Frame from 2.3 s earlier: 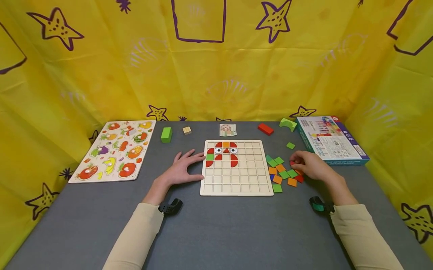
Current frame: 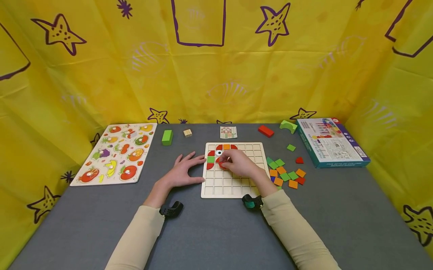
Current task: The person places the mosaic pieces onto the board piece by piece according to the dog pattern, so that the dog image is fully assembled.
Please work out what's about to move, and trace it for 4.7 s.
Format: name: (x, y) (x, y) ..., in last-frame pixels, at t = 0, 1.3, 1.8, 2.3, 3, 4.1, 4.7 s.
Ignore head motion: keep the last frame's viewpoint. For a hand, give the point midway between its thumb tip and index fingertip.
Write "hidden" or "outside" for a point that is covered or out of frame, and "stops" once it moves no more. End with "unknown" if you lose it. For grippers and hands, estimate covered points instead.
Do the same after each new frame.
right hand: (218, 165) (214, 168) (214, 167) (215, 167) (244, 157) (270, 175) (270, 174)

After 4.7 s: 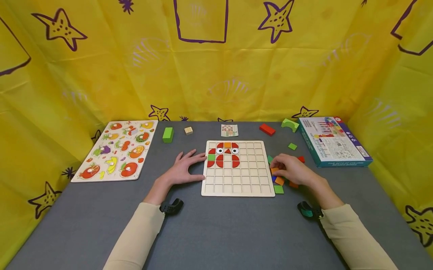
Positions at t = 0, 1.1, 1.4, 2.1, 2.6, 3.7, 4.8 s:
orange square tile: (275, 170) (250, 166) (238, 164) (227, 164) stops
right hand: (271, 173) (247, 164) (235, 162) (224, 161) (226, 161) (228, 165) (240, 163)

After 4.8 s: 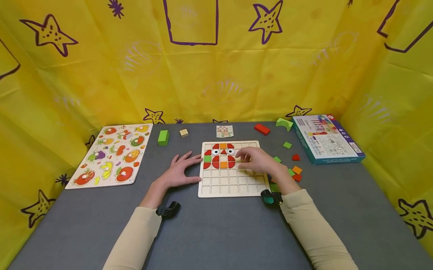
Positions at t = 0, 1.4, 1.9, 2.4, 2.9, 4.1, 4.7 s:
green square tile: (277, 159) (277, 160) (279, 160) (267, 162) (241, 168) (223, 173) (224, 172)
right hand: (235, 164) (275, 161) (276, 160) (263, 160) (237, 166) (219, 172) (229, 173)

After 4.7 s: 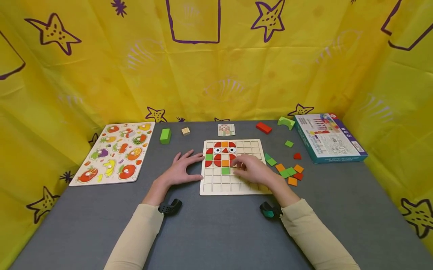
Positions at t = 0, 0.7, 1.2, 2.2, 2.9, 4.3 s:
green square tile: (276, 187) (276, 187) (276, 187) (276, 189) (264, 185) (226, 179)
right hand: (231, 172) (255, 178) (270, 179) (275, 190) (262, 185) (222, 179)

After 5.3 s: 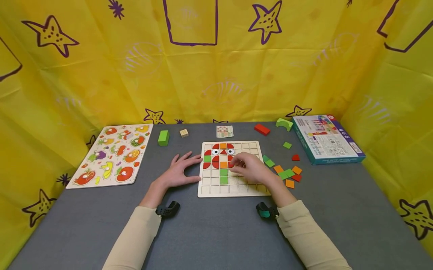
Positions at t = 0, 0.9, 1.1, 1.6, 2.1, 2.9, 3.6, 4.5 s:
green square tile: (269, 164) (269, 164) (269, 163) (272, 163) (270, 164) (234, 181) (224, 188) (224, 189)
right hand: (229, 169) (268, 162) (269, 163) (270, 164) (268, 162) (231, 179) (218, 189) (226, 180)

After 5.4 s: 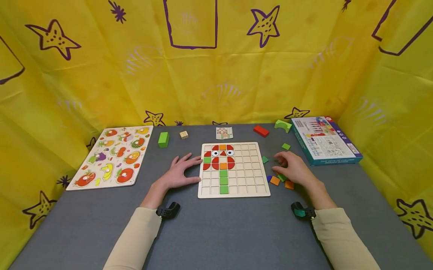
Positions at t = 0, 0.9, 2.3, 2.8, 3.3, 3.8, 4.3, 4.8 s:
orange square tile: hidden (278, 168) (239, 171) (232, 173) stops
right hand: (272, 164) (275, 170) (234, 169) (228, 174) (232, 171) (259, 164) (290, 166) (293, 172)

